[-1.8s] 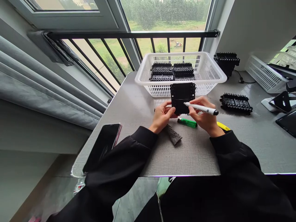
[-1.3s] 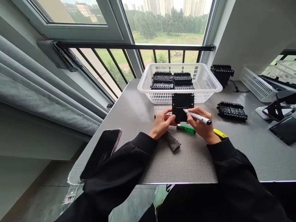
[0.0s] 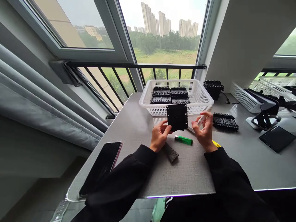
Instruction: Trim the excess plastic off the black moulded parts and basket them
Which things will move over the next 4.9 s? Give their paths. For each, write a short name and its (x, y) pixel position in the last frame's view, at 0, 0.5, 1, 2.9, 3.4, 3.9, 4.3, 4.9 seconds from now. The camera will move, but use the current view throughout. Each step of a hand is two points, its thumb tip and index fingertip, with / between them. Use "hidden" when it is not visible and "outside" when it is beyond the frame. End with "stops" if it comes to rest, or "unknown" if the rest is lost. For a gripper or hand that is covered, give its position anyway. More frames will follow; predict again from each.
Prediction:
black moulded plastic part: (177, 117) (169, 115) (177, 128) (177, 100) stops
white marker pen: (202, 120) (192, 122) (190, 125) (190, 127) stops
left hand: (173, 126)/(171, 122) (161, 120)/(163, 119) (167, 120)/(167, 123) (169, 96)/(170, 94) (167, 96)/(169, 93) (170, 103)/(169, 97) (167, 105)/(166, 103) (167, 103)/(166, 101)
right hand: (194, 122)/(199, 114) (196, 129)/(192, 131) (197, 128)/(192, 128) (187, 98)/(188, 98) stops

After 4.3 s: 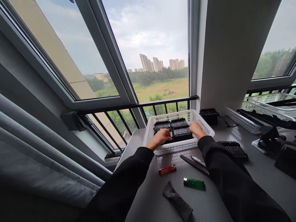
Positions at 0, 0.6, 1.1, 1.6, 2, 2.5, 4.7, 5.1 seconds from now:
black moulded plastic part: (182, 133) (181, 134) (182, 133) (181, 133) (185, 138) stops
left hand: (171, 140)/(170, 138) (171, 138)/(170, 136) (171, 138)/(171, 136) (168, 139)/(168, 133) (170, 159)/(172, 158) (179, 171)/(179, 170) unknown

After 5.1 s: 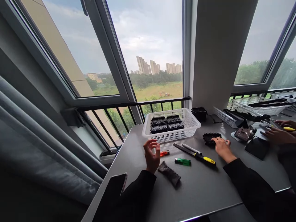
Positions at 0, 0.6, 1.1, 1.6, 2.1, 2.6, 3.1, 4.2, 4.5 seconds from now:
black moulded plastic part: (212, 138) (176, 141) (166, 138) (164, 138) (173, 140) (178, 142) (183, 145) stops
green lighter: (183, 162) (183, 162) (181, 161) (182, 151) (193, 142) (181, 158) (181, 158) (181, 156) (186, 157)
left hand: (159, 145)/(154, 141) (169, 147)/(173, 147) (159, 143)/(161, 144) (158, 143)/(160, 143) (165, 145)/(166, 145) (172, 150)/(171, 145) (175, 153)/(175, 148) stops
right hand: (219, 144)/(212, 141) (180, 152)/(174, 152) (178, 159)/(178, 156) (181, 152)/(180, 154) (188, 140)/(187, 142) (179, 146)/(177, 155) (178, 153)/(179, 161) (181, 152)/(181, 157) (185, 149)/(185, 154)

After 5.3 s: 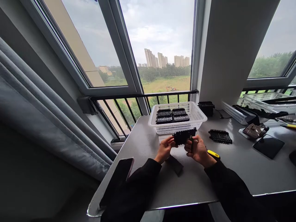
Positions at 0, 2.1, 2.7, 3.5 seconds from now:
green lighter: (192, 146) (197, 139) (198, 138) (189, 146)
right hand: (192, 138)/(193, 143) (188, 135)/(193, 141) (189, 134)/(190, 136) (187, 139)/(188, 147)

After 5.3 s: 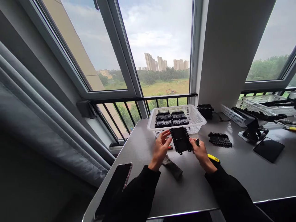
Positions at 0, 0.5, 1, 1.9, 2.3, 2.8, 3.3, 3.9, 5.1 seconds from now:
black moulded plastic part: (181, 140) (189, 135) (187, 137) (179, 141) (182, 140) (178, 139) (178, 140) (181, 139) (188, 141)
green lighter: (197, 142) (199, 142) (198, 143) (196, 142) (198, 141) (200, 138) (190, 146) (187, 152) (184, 151)
right hand: (189, 138)/(192, 145) (190, 139)/(192, 146) (193, 138)/(193, 143) (188, 138)/(189, 141) (187, 139)/(191, 143) (196, 135)/(196, 136) (191, 139)/(188, 147) (185, 145)/(186, 152) (182, 145)/(183, 152)

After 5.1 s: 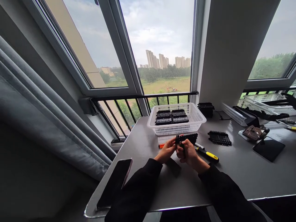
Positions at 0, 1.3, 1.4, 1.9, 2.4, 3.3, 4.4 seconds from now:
black moulded plastic part: (187, 139) (181, 139) (182, 138) (179, 136) (178, 137) (182, 142) (182, 141)
green lighter: (183, 149) (195, 144) (192, 145) (184, 149) (194, 141) (198, 140) (187, 149)
left hand: (181, 144)/(183, 137) (176, 144)/(176, 135) (177, 144)/(177, 135) (175, 142)/(174, 135) (175, 144)/(172, 134) (177, 142)/(172, 140) (177, 145)/(173, 143)
right hand: (181, 143)/(182, 150) (195, 137)/(195, 143) (193, 138)/(193, 144) (179, 143)/(183, 148) (184, 139)/(191, 143) (194, 135)/(195, 142) (187, 141)/(188, 147)

